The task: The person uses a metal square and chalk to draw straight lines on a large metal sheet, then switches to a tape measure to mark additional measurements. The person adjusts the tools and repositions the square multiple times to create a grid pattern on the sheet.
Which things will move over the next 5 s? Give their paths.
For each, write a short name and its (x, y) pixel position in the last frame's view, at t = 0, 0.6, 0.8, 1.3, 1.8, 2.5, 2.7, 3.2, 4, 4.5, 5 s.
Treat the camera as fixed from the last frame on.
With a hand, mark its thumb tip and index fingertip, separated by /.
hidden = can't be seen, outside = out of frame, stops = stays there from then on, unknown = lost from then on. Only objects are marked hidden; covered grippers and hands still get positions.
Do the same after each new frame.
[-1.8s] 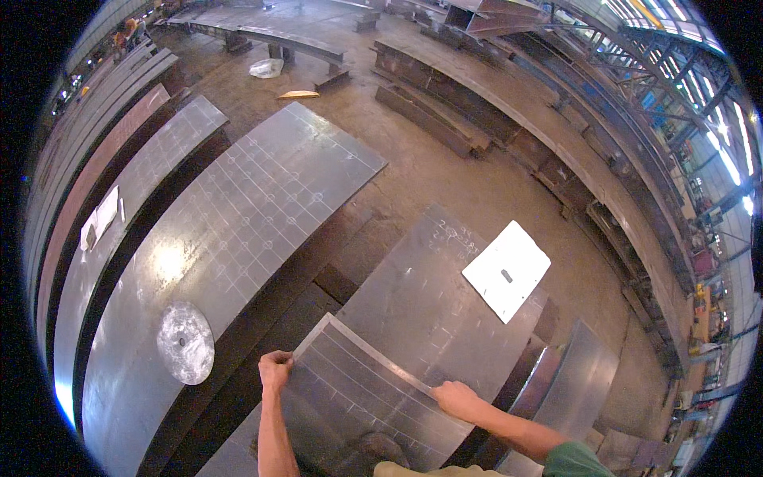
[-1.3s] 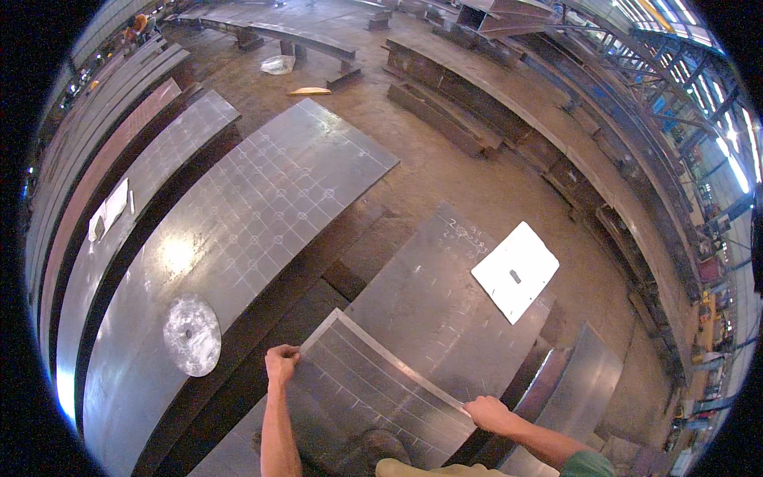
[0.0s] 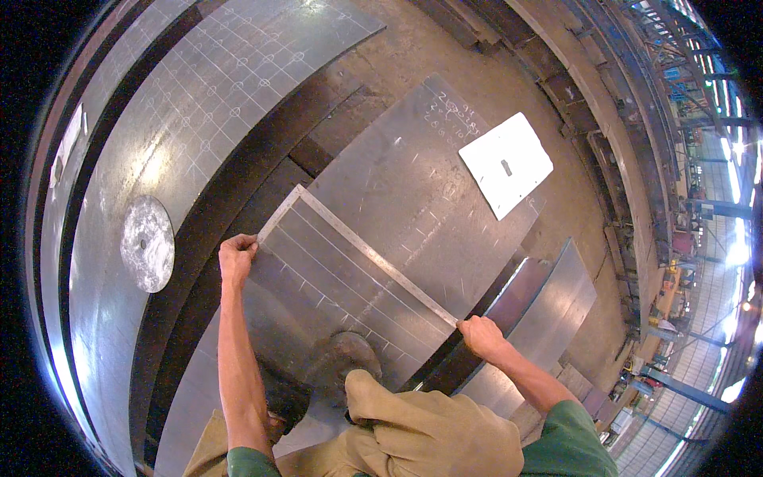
L-shaped metal square: (346, 231) (350, 231) (363, 230) (374, 229) (448, 161) (587, 223) (602, 251) (527, 187) (368, 201) (351, 229) (343, 234)
white chalk stick: hidden hidden hidden hidden (471, 414) (533, 475) outside (629, 394) (547, 269) (514, 250) (500, 256)
left hand: (255, 245)/(255, 239) (259, 251)/(259, 243) (263, 237)/(263, 230) (272, 225)/(271, 218) (340, 157)/(344, 160) (465, 212)/(468, 217) (472, 228)/(473, 233) (385, 196)/(389, 195) (276, 189)/(281, 190) (267, 215)/(269, 211) (260, 224)/(260, 219)
right hand: (466, 331)/(466, 330) (476, 335)/(476, 333) (474, 331)/(476, 330) (473, 343)/(476, 340) (472, 420)/(477, 414) outside outside (608, 430)/(630, 407) (553, 284)/(551, 272) (522, 262)/(519, 251) (510, 268)/(507, 257)

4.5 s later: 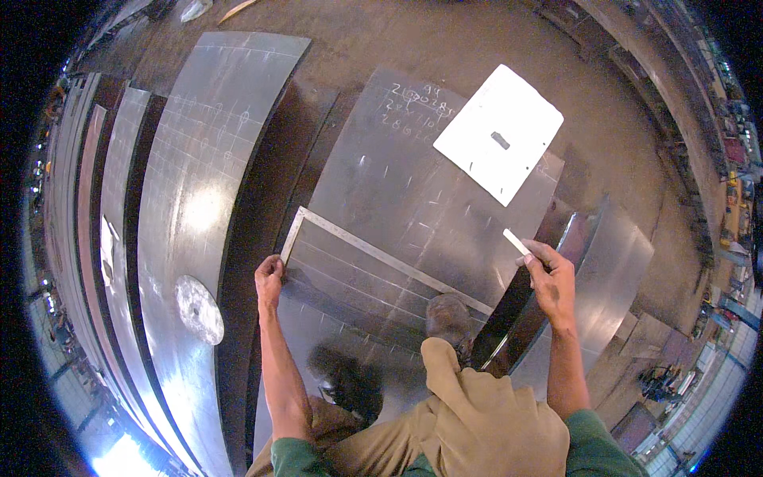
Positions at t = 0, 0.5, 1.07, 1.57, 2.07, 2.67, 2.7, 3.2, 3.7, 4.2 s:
white chalk stick: (517, 243) (503, 253) (502, 270) (492, 269) (491, 271) (478, 271) (479, 271) (481, 273) (474, 273) (466, 269)
right hand: (529, 256)/(525, 242) (516, 266)/(513, 252) (514, 284)/(511, 269) (504, 283)/(502, 268) (504, 286)/(501, 272) (493, 285)/(491, 270) (493, 285)/(490, 270) (493, 286)/(491, 272) (488, 286)/(486, 272) (481, 283)/(477, 269)

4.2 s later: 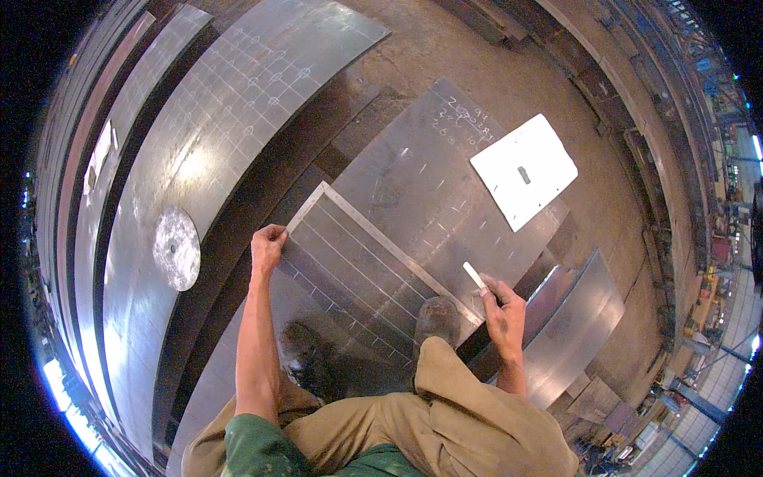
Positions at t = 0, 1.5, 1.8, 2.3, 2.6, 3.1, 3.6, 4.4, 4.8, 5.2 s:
L-shaped metal square: (376, 234) (348, 206) (357, 212) (377, 229) (379, 229) (377, 228) (379, 230) (374, 228) (381, 219) (380, 221)
white chalk stick: (475, 275) (335, 191) (353, 204) (402, 248) (438, 277) (468, 306) (486, 322) hidden hidden hidden
left hand: (286, 233)/(285, 230) (288, 235)/(287, 230) (289, 234)/(287, 229) (289, 233)/(286, 228) (290, 232)/(288, 227) (288, 232)/(286, 228) (288, 231)/(286, 228) (286, 231)/(286, 228) (292, 216)/(292, 212) (292, 218)/(290, 212)
right hand: (486, 291)/(484, 278) (346, 204)/(344, 197) (358, 213)/(363, 214) (415, 258)/(410, 252) (448, 288)/(445, 282) (477, 318)/(475, 312) (494, 333)/(493, 328) (494, 353)/(501, 353) stops

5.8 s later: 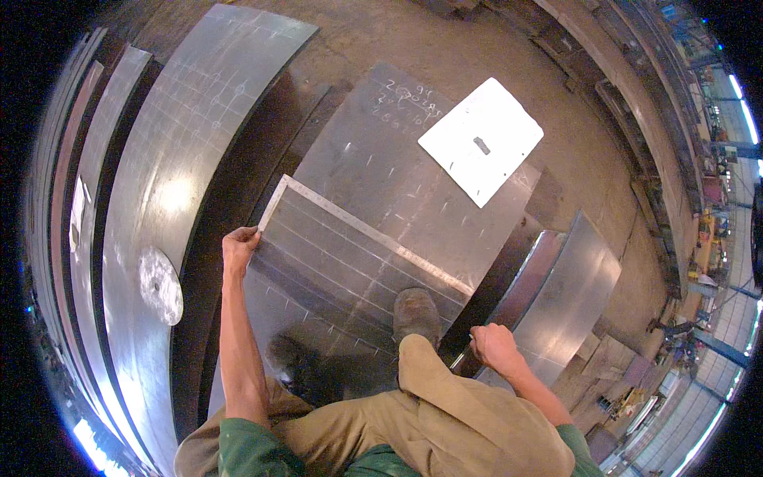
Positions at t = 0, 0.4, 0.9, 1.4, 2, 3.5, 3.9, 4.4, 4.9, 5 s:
L-shaped metal square: (346, 217) (349, 218) (347, 219) (350, 217) (343, 211) (352, 215) (352, 215) (350, 215) (356, 205) (355, 204)
white chalk stick: hidden hidden (407, 201) (315, 161) (297, 178) (472, 286) (479, 292) hidden hidden hidden
left hand: (260, 234)/(258, 227) (261, 233)/(259, 229) (260, 235)/(258, 230) (262, 236)/(260, 231) (265, 235)/(263, 230) (263, 233)/(260, 228) (261, 233)/(259, 227) (262, 233)/(260, 229) (268, 218)/(266, 218) (268, 218)/(266, 217)
right hand: (475, 342)/(480, 341) (480, 340)/(486, 339) (424, 214)/(420, 201) (330, 172)/(320, 158) (314, 192)/(304, 179) (482, 297)/(482, 293) (488, 302)/(489, 300) (506, 315)/(509, 314) (496, 324)/(502, 323) (496, 323)/(501, 323)

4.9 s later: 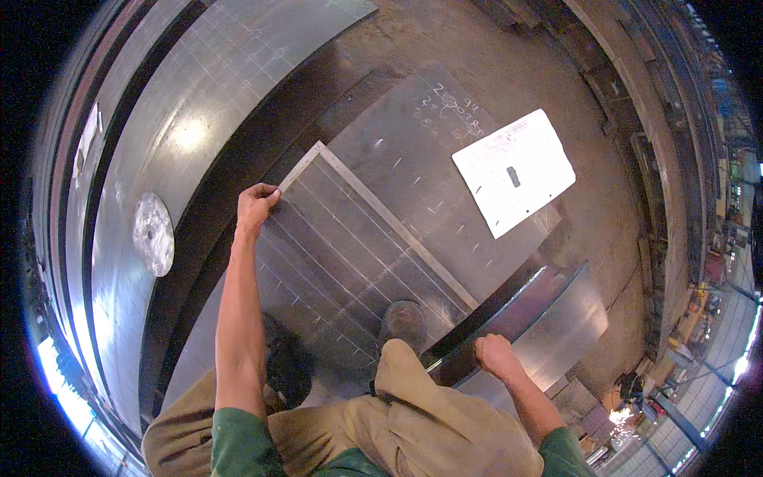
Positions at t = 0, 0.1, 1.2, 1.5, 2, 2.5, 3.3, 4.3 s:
L-shaped metal square: (372, 200) (371, 198) (375, 198) (374, 196) (345, 165) (357, 173) (378, 190) (379, 193)
white chalk stick: hidden hidden hidden (420, 196) (333, 144) (351, 162) (454, 268) (486, 305)
right hand: (478, 350)/(483, 351) (478, 349)/(483, 351) (471, 342)/(476, 338) (439, 213)/(434, 199) (346, 163)/(340, 147) (361, 176)/(361, 172) (464, 283)/(462, 277) (492, 316)/(494, 316)

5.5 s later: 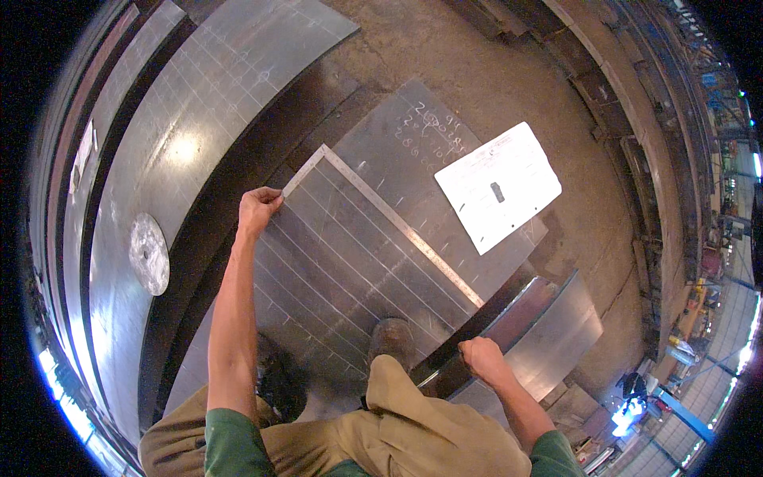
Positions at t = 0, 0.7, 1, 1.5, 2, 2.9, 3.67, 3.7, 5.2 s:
L-shaped metal square: (376, 200) (375, 202) (371, 206) (369, 206) (343, 173) (377, 195) (376, 196) (376, 196) (330, 242)
white chalk stick: hidden hidden hidden (439, 292) (334, 148) (418, 234) (480, 296) (480, 296) hidden
left hand: (281, 198)/(280, 193) (280, 198)/(279, 192) (278, 201)/(277, 197) (277, 202)/(277, 198) (281, 201)/(279, 195) (285, 198)/(284, 192) (281, 197)/(281, 192) (282, 197)/(281, 192) (236, 237)/(241, 237)
right hand: (465, 355)/(467, 352) (460, 353)/(464, 351) (453, 352)/(458, 350) (451, 303)/(448, 294) (347, 168)/(341, 150) (431, 250)/(426, 242) (490, 310)/(485, 303) (490, 310)/(486, 303) (474, 386)/(479, 386)

